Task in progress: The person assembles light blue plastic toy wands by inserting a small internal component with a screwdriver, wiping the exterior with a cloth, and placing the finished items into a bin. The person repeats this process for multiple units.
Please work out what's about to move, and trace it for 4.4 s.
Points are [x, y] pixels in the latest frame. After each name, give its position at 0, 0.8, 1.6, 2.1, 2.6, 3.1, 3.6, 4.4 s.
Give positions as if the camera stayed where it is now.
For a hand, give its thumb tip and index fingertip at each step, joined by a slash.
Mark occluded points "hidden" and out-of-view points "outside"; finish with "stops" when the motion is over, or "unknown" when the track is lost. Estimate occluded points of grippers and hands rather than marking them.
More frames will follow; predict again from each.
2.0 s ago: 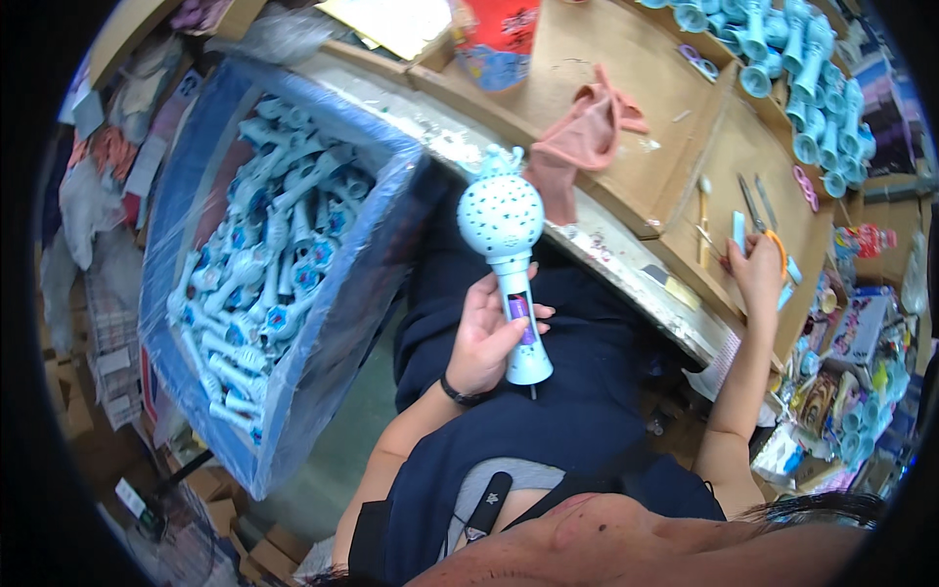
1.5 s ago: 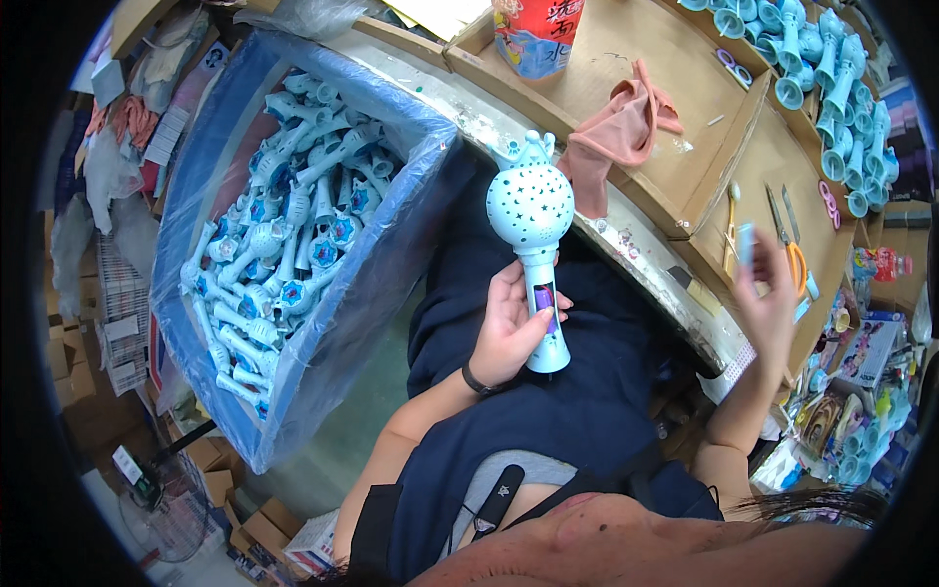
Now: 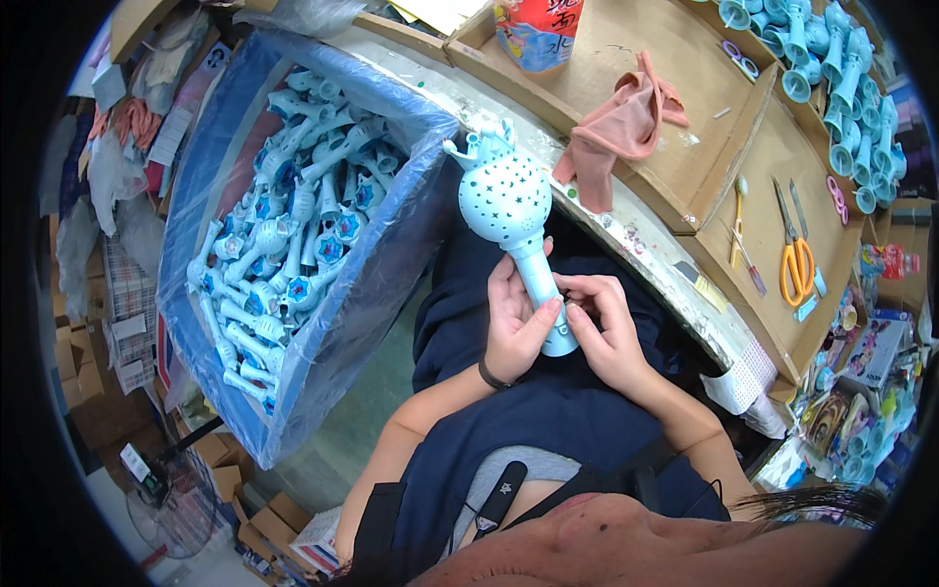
light blue toy wand: [521, 239] [542, 241] [492, 240] [481, 230] stops
small light blue battery cover: [546, 289] hidden [505, 287] hidden hidden hidden hidden hidden
small screwdriver: [748, 263] [748, 263] [782, 269] [597, 343] [596, 340] [597, 338] [586, 320] [594, 316]
left hand: [552, 303]/[520, 244] [557, 317]/[574, 279] [489, 317]/[533, 267] [526, 288]/[496, 232] [531, 288]/[497, 230] [533, 288]/[495, 230] [529, 282]/[487, 233] [530, 285]/[485, 230]
right hand: [564, 314]/[566, 279] [545, 345]/[543, 310] [765, 268]/[766, 266] [616, 346]/[620, 333] [617, 344]/[622, 331] [614, 346]/[617, 332] [601, 326]/[613, 324] [602, 326]/[617, 310]

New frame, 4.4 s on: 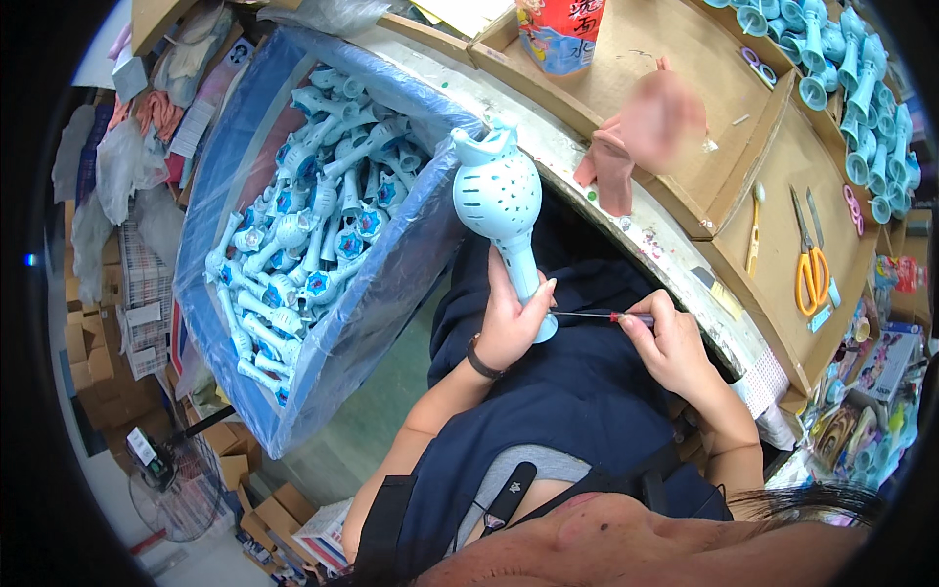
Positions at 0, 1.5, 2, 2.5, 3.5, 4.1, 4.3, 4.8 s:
light blue toy wand: [508, 232] [515, 235] [517, 233] [505, 233] [541, 256] stops
small screwdriver: [610, 317] [609, 324] [607, 326] [625, 322] [780, 265] stops
left hand: [549, 286]/[505, 230] [526, 273]/[515, 235] [528, 272]/[513, 232] [531, 283]/[520, 225] [569, 293]/[573, 269] [563, 291]/[564, 248] stops
right hand: [618, 328]/[633, 313] [617, 328]/[634, 330] [614, 337]/[625, 331] [651, 339]/[652, 332] [539, 336]/[546, 287] stops

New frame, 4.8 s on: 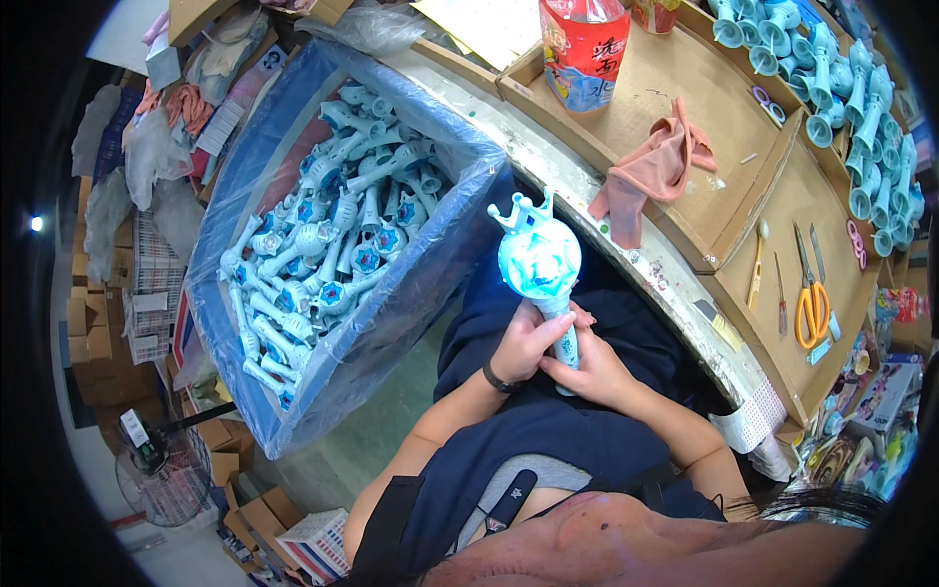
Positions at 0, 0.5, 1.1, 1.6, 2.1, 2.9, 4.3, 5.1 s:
light blue toy wand: [547, 286] [541, 291] [546, 301] [561, 327] [550, 290] [845, 55] [846, 65] [846, 65]
left hand: [565, 317]/[571, 280] [534, 329]/[574, 296] [548, 346]/[577, 314] [573, 354]/[573, 303] [562, 326]/[567, 303] [544, 311]/[543, 290] [572, 315]/[579, 292] [535, 298]/[543, 285]
right hand: [540, 362]/[554, 317] [590, 302]/[599, 289] [588, 299]/[593, 291] [602, 310]/[600, 307] [592, 316]/[590, 309] [833, 56]/[835, 78] [532, 477]/[522, 425] [511, 369]/[500, 335]

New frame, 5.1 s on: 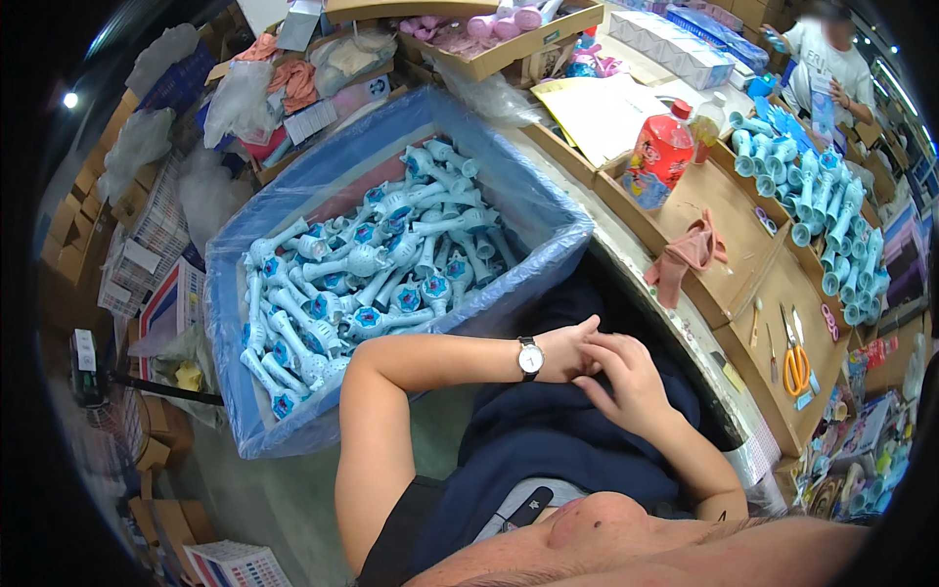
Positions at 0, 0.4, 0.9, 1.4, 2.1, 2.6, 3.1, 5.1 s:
pink cloth: [687, 255] [687, 255] [685, 257] [635, 307] [586, 324] [608, 334] [449, 191] [298, 309]
left hand: [585, 347]/[594, 336] [567, 373]/[566, 366] [582, 361]/[590, 352] [661, 324]/[661, 310] [569, 281]/[596, 279] [640, 348]/[640, 342] [428, 162]/[446, 149] [267, 299]/[271, 283]
right hand: [580, 386]/[583, 350] [655, 330]/[657, 322] [711, 259]/[712, 255] [626, 347]/[631, 338] [646, 271]/[631, 284] [635, 281]/[637, 277] [648, 157]/[692, 142] [449, 239]/[432, 219]

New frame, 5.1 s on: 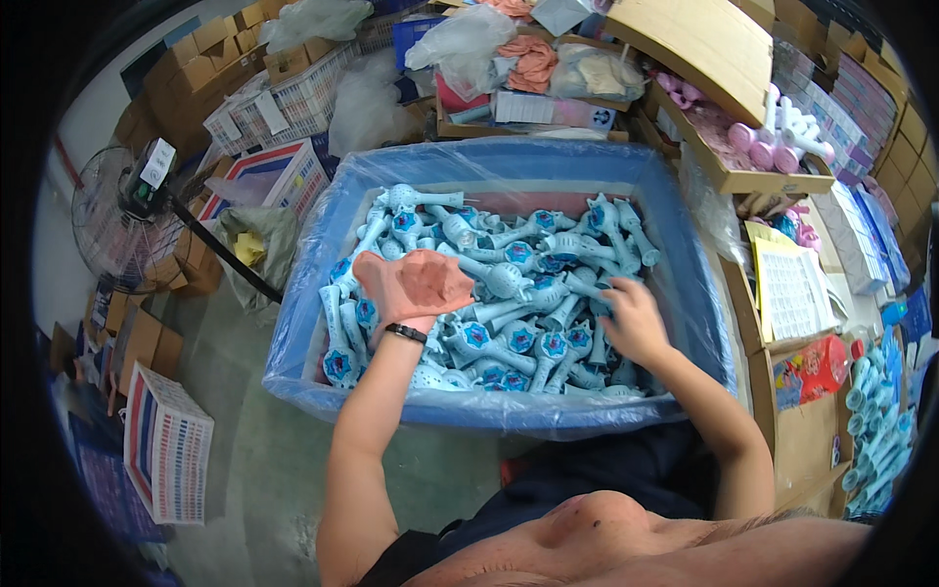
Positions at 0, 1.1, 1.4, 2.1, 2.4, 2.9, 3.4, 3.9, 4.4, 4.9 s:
pink cloth: [414, 285] [491, 320] [633, 391] [670, 438] [632, 427] [673, 432] [674, 430] [674, 443] [674, 432] [653, 462]
light blue toy wand: [584, 289] [735, 347] [704, 420] [667, 481] [660, 436] [678, 453] [676, 472] [665, 495] [666, 495] [672, 489]
left hand: [388, 256]/[404, 245] [499, 286]/[537, 296] [665, 363]/[688, 366] [710, 432]/[715, 436] [687, 414]/[692, 393] [700, 394]/[725, 409] [696, 383]/[721, 401] [696, 463]/[708, 452] [684, 414]/[697, 435] [692, 479]/[699, 455]
right hand: [606, 322]/[605, 295] [756, 299]/[747, 296] [707, 468]/[723, 435] [626, 546]/[621, 532] [625, 475]/[642, 469] [621, 500]/[627, 487] [635, 517]/[649, 504] [639, 543]/[657, 532] [637, 545]/[655, 532] [641, 513]/[660, 497]

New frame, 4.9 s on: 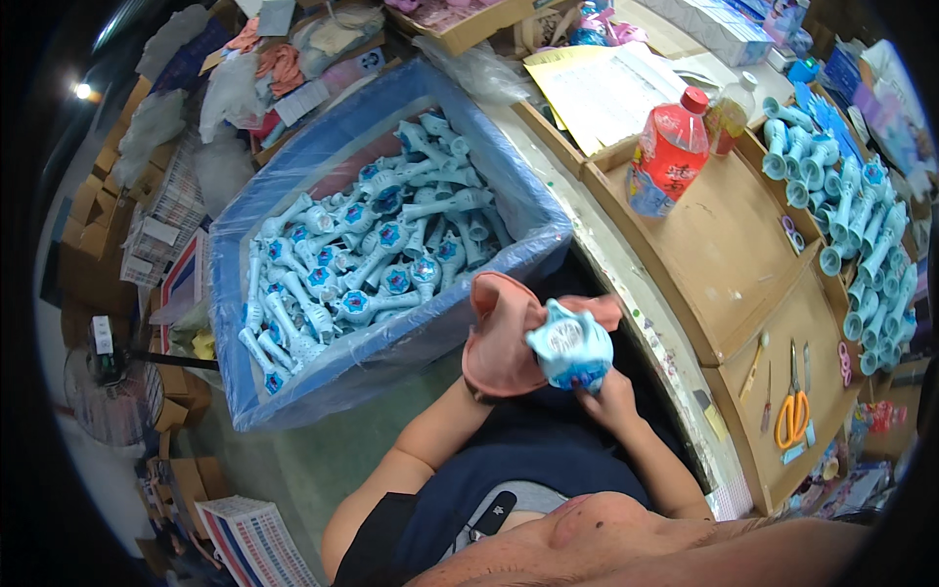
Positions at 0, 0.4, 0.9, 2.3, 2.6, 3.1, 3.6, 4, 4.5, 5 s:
pink cloth: [508, 338] [513, 363] [514, 363] [616, 383] [617, 374] [617, 367] [623, 366] [618, 366] stops
light blue toy wand: [575, 354] [582, 380] [578, 372] [650, 390] [648, 387] [641, 386] stops
small flat brush with yellow handle: [713, 417] [713, 417] [713, 417] [701, 431] [732, 430] [740, 368] stops
left hand: [565, 338]/[570, 309] [568, 371]/[601, 347] [547, 361]/[552, 327] [657, 349]/[676, 372] [651, 344]/[665, 377] [647, 335]/[653, 391] [659, 342]/[656, 394] [654, 344]/[655, 391] stops
right hand: [573, 388]/[584, 365] [578, 361]/[575, 340] [584, 358]/[593, 344] [688, 437]/[703, 430] [716, 429]/[721, 424] [718, 371]/[725, 371] [723, 369]/[729, 370] [721, 369]/[726, 371] [717, 368]/[720, 369] [724, 371]/[726, 373]

